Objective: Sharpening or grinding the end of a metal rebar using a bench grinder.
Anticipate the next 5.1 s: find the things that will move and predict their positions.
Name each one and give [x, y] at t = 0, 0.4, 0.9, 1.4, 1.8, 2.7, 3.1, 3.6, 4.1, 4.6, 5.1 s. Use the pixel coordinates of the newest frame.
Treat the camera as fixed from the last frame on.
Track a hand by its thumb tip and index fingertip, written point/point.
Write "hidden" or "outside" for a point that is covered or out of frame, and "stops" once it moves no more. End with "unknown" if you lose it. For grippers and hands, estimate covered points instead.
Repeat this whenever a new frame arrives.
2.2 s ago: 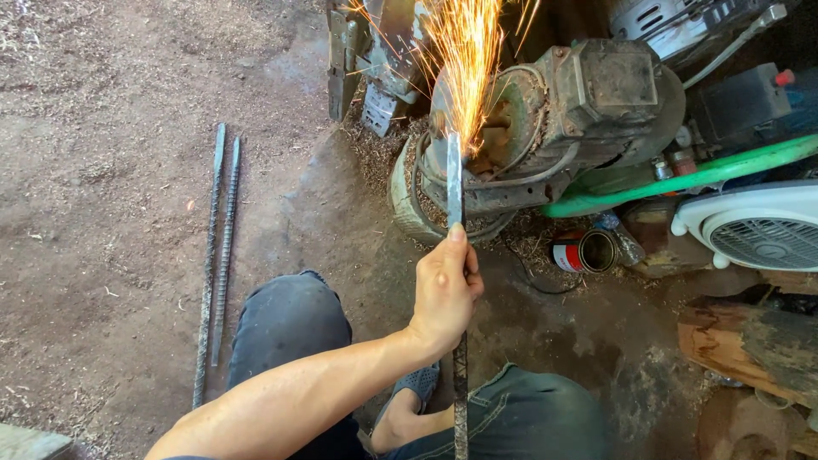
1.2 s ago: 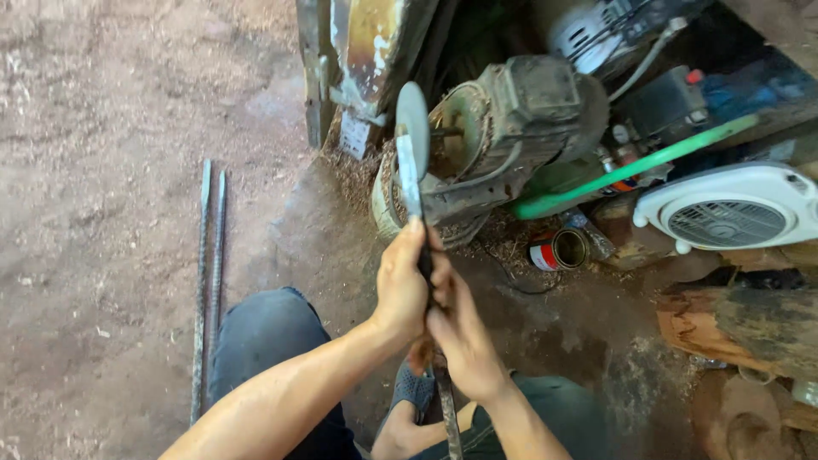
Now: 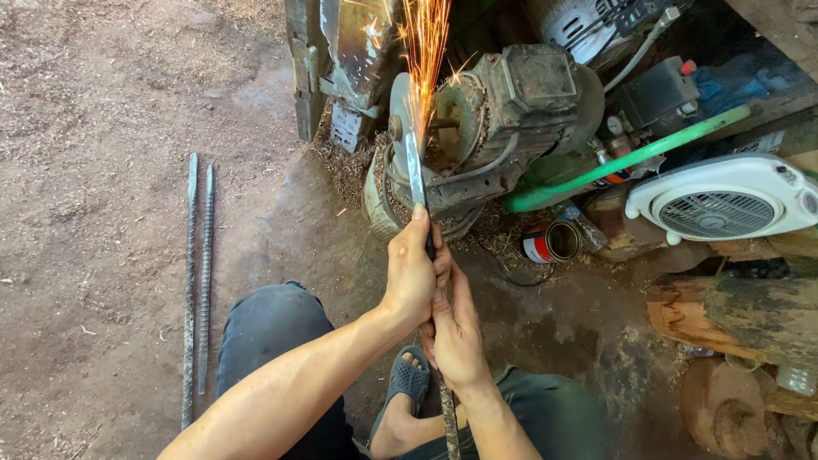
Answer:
steel rebar with flattened chisel tip: [433, 294] [434, 299] [435, 303] [426, 289] [428, 292] [418, 319] [406, 313] [415, 317] [425, 319] [427, 290] [436, 287]
left hand: [415, 210]/[436, 244] [417, 215]/[439, 248] [417, 221]/[439, 255] [408, 206]/[429, 240] [410, 212]/[431, 246] [440, 251]/[416, 288] [424, 258]/[395, 293] [435, 270]/[405, 298] [440, 269]/[421, 298] [428, 228]/[431, 254] [443, 218]/[442, 243]
right hand: [441, 284]/[437, 252] [443, 289]/[439, 257] [441, 298]/[441, 266] [430, 283]/[431, 250] [435, 288]/[432, 254] [427, 341]/[438, 287] [421, 351]/[443, 299] [426, 350]/[451, 298] [439, 357]/[441, 308] [445, 311]/[437, 298] [452, 299]/[432, 287]

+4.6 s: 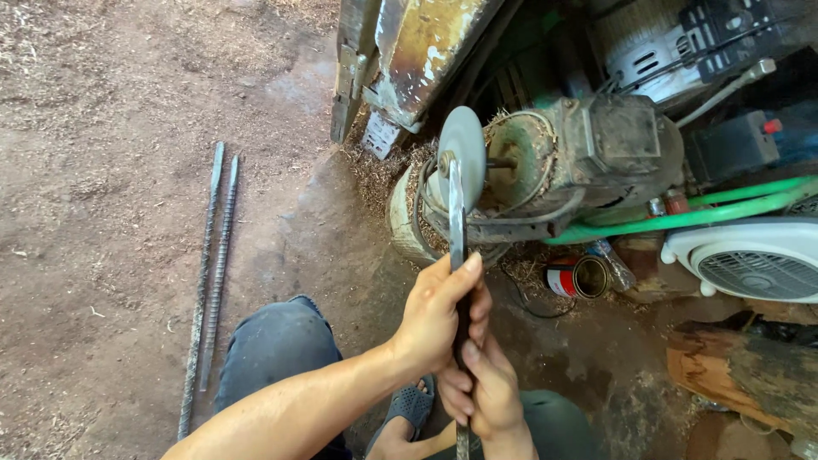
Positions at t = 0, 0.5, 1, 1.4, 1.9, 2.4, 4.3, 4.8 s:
steel rebar with flattened chisel tip: [460, 319] [470, 316] [466, 321] [466, 322] [467, 328] [466, 328] [400, 346] [439, 355]
left hand: [475, 259]/[473, 285] [490, 249]/[484, 273] [490, 254]/[483, 277] [489, 258]/[480, 280] [493, 265]/[485, 285] [491, 264]/[481, 286] [436, 344]/[398, 360] [477, 330]/[452, 346]

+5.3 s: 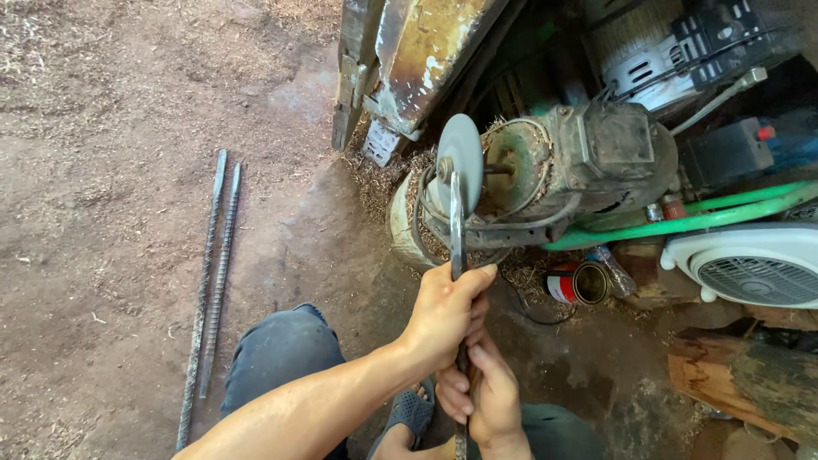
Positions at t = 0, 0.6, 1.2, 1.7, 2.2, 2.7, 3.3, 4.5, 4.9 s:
steel rebar with flattened chisel tip: [460, 330] [462, 333] [464, 337] [463, 329] [437, 344] [438, 364] [451, 366] [471, 375] [473, 334]
left hand: [491, 270]/[473, 291] [489, 273]/[478, 291] [491, 279]/[480, 298] [490, 268]/[485, 290] [476, 307]/[432, 329] [467, 335]/[423, 366] [484, 339]/[447, 367] [497, 378]/[503, 390] [524, 265]/[497, 294]
right hand: [478, 346]/[458, 334] [477, 350]/[460, 340] [477, 358]/[458, 335] [477, 350]/[455, 330] [431, 382]/[465, 317] [444, 403]/[456, 366] [460, 408]/[466, 382] [453, 415]/[461, 406] [453, 380]/[467, 340]

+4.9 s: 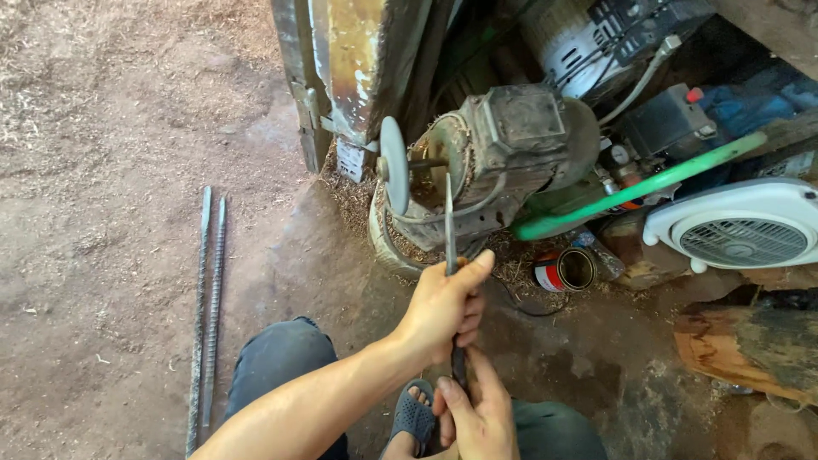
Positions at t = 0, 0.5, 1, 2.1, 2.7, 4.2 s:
steel rebar with flattened chisel tip: [455, 330] [413, 312] [400, 319] stops
left hand: [488, 254]/[467, 286] [435, 230]/[421, 266] [418, 239]/[403, 266] [422, 252]/[406, 274] [412, 242]/[400, 263] [416, 244]/[402, 263]
right hand: [445, 380]/[459, 340] [422, 347]/[416, 318] [398, 347]/[394, 323] [398, 358]/[399, 331] [391, 346]/[392, 319] [390, 347]/[392, 323]

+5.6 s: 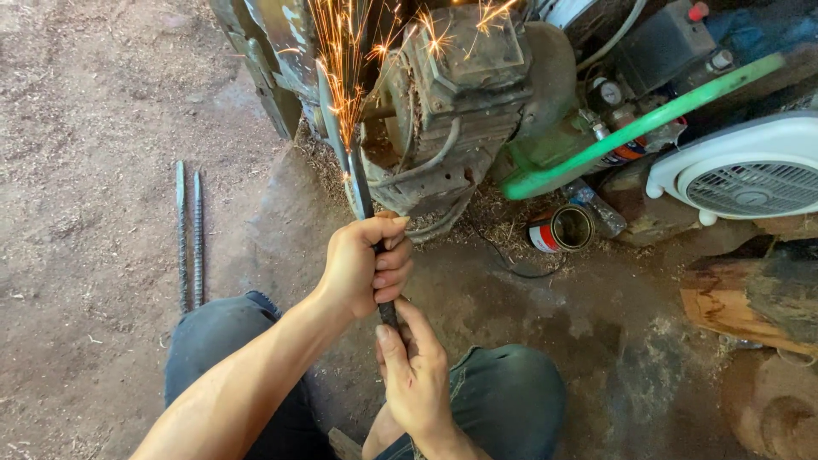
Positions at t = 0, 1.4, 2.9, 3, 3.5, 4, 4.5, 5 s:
left hand: [398, 220]/[384, 241] [403, 222]/[386, 244] [406, 223]/[385, 242] [406, 225]/[387, 242] stops
right hand: [382, 330]/[387, 301] [388, 333]/[390, 305] [391, 340]/[397, 305] stops

